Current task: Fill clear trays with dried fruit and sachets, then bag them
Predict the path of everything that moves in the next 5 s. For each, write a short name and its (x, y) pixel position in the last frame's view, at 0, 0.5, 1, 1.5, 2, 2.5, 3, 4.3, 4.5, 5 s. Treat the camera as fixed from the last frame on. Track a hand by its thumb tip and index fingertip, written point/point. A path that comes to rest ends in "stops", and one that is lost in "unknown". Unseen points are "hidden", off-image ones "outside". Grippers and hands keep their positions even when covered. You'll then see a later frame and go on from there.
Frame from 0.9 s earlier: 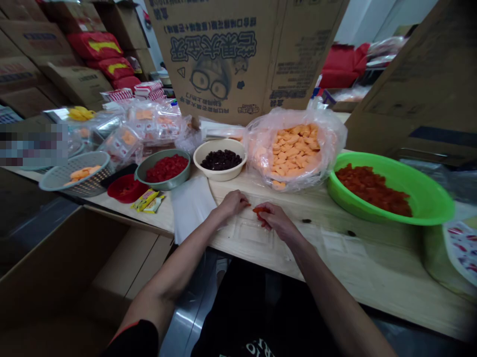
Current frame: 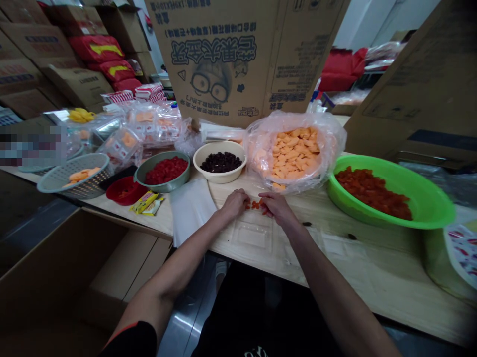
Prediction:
handful of orange-red dried fruit: (259, 206) (268, 216) (257, 207) (265, 209) (262, 209) (266, 210) (266, 210) (301, 209) (310, 214) (301, 213)
left hand: (246, 202)/(250, 203) (253, 204)/(255, 204) (252, 207)/(254, 206) (258, 210)/(257, 211) (256, 210)/(254, 210) (256, 205)/(254, 205) (256, 205)/(253, 208) (281, 203)/(285, 203) (284, 205)/(287, 206) (286, 215)/(287, 218)
right hand: (260, 200)/(259, 196) (266, 211)/(261, 208) (263, 205)/(259, 199) (270, 209)/(267, 204) (271, 216)/(264, 211) (276, 218)/(268, 213) (273, 223)/(264, 218) (301, 207)/(293, 204) (310, 207)/(301, 205) (304, 205)/(296, 204)

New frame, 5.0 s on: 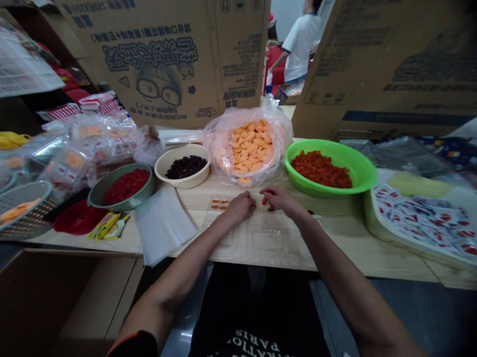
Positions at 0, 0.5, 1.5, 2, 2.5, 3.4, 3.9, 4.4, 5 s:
handful of orange-red dried fruit: (265, 201) (273, 198) (292, 192) (295, 199) (297, 206) (291, 214) (291, 214) (297, 214) (303, 215)
left hand: (253, 206)/(255, 208) (252, 208)/(252, 209) (265, 199)/(263, 199) (268, 198)/(271, 199) (279, 211)/(278, 210) (289, 208)/(289, 209) (290, 209)/(287, 211) (304, 202)/(306, 204) (282, 224)/(283, 222)
right hand: (266, 194)/(261, 194) (266, 198)/(259, 197) (285, 185)/(276, 186) (297, 194)/(288, 194) (302, 202)/(291, 197) (304, 225)/(290, 218) (302, 225)/(289, 218) (317, 209)/(310, 206) (311, 212)/(305, 210)

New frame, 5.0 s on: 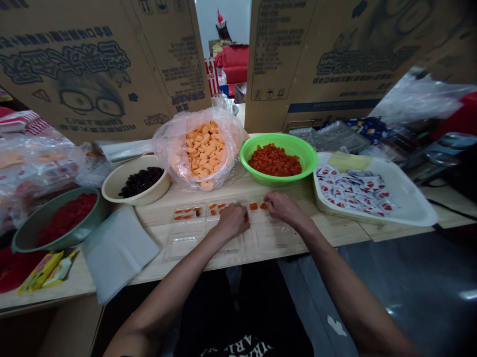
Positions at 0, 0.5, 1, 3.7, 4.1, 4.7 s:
left hand: (245, 220)/(246, 217) (259, 200)/(261, 200) (257, 196)/(261, 196) (259, 198)/(263, 199) (256, 193)/(259, 196) (211, 207)/(210, 209)
right hand: (269, 203)/(265, 202) (272, 197)/(270, 199) (278, 208)/(268, 204) (332, 191)/(321, 191) (334, 183)/(338, 175) (213, 212)/(207, 206)

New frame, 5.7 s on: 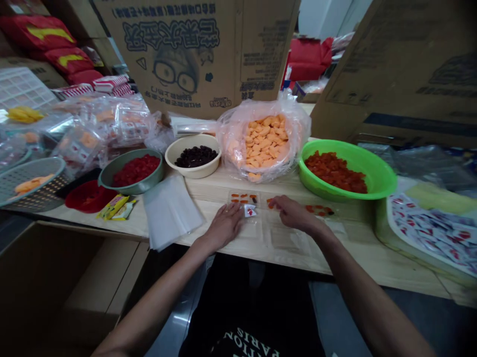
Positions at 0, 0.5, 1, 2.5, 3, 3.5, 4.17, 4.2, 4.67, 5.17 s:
white sachet with red logo: hidden (408, 207) hidden (290, 213) stops
white sachet with red logo: hidden hidden hidden (410, 211) (350, 206) (327, 221) hidden hidden hidden hidden
white sachet with red logo: hidden hidden hidden hidden hidden hidden (393, 210) (392, 210) (388, 208) (342, 227)
left hand: (244, 221)/(247, 209) (250, 210)/(253, 209) (246, 211)/(253, 211) (279, 217)/(275, 213) (288, 238)/(285, 215) (326, 224)/(318, 224) (315, 222)/(322, 223) (317, 222)/(323, 222) (315, 216)/(324, 212) (333, 259)/(326, 232)
right hand: (281, 213)/(269, 207) (397, 210)/(393, 204) unknown

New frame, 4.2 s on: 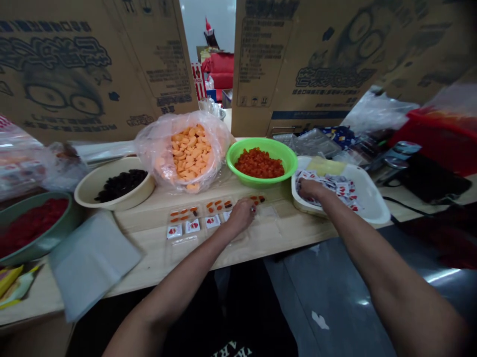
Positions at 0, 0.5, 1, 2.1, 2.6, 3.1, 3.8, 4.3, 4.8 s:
white sachet with red logo: (300, 184) (290, 185) (269, 211) stops
orange crescent fruit slice: hidden hidden hidden hidden hidden hidden (138, 205) (177, 240) (175, 243)
orange crescent fruit slice: hidden hidden hidden hidden hidden hidden (183, 193) (188, 204) (174, 213)
orange crescent fruit slice: hidden hidden hidden hidden hidden hidden (198, 206) (199, 215) (208, 212)
orange crescent fruit slice: hidden hidden hidden hidden hidden hidden (207, 208) (208, 217) (216, 215)
left hand: (252, 213)/(257, 211) (249, 209)/(255, 203) (267, 241)/(261, 219) (202, 239)/(199, 216) (205, 248)/(202, 221) (184, 221)/(183, 205) (147, 208)/(144, 206) (176, 231)/(179, 227) (175, 213)/(170, 211)
right hand: (301, 194)/(298, 186) (295, 190)/(289, 188) (277, 212)/(271, 204) (214, 227)/(207, 214) (198, 154)/(194, 140) unknown

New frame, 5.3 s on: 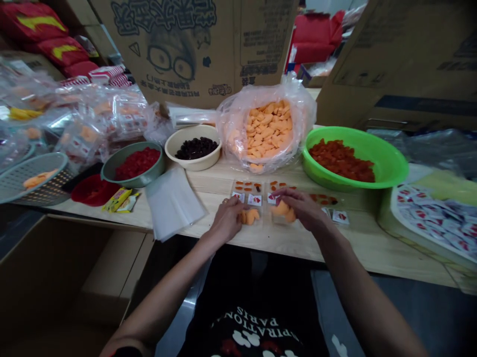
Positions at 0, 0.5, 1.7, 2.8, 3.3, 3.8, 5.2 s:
orange crescent fruit slice: (290, 214) hidden (312, 212) (291, 210) stops
orange crescent fruit slice: hidden hidden hidden hidden hidden (259, 138) (328, 233)
orange crescent fruit slice: hidden hidden hidden hidden hidden (264, 154) (340, 239)
left hand: (239, 215)/(250, 210) (238, 207)/(238, 210) (281, 212)/(286, 210) (280, 214)/(284, 216) (252, 155)/(259, 154) (258, 137)/(256, 136) (317, 244)/(326, 243)
right hand: (279, 198)/(271, 197) (266, 222)/(249, 218) (318, 209)/(315, 204) (305, 237)/(282, 215) (277, 155)/(269, 149) (270, 160)/(266, 156) (355, 256)/(339, 241)

